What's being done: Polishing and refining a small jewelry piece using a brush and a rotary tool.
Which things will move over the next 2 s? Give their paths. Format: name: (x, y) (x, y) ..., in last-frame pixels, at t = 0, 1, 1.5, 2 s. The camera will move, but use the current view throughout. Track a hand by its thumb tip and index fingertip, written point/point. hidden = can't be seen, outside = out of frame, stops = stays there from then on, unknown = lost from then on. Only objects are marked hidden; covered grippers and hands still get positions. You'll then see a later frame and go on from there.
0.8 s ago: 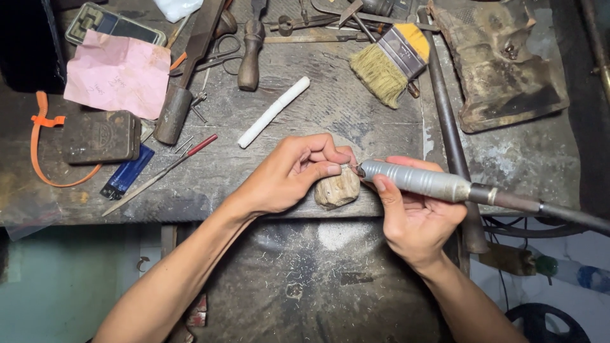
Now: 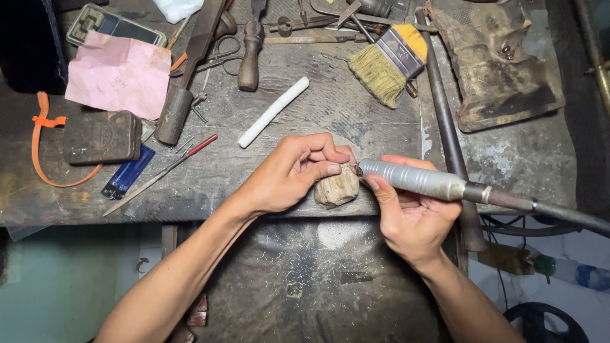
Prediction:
silver rotary tool handpiece: (420, 181) (418, 184) (441, 198) (434, 185)
left hand: (340, 166)/(335, 171) (338, 163)/(334, 168) (338, 164)/(337, 165) (335, 164)/(333, 151)
right hand: (372, 178)/(388, 165) (369, 179)/(387, 165) (394, 183)/(418, 168) (395, 172)/(412, 159)

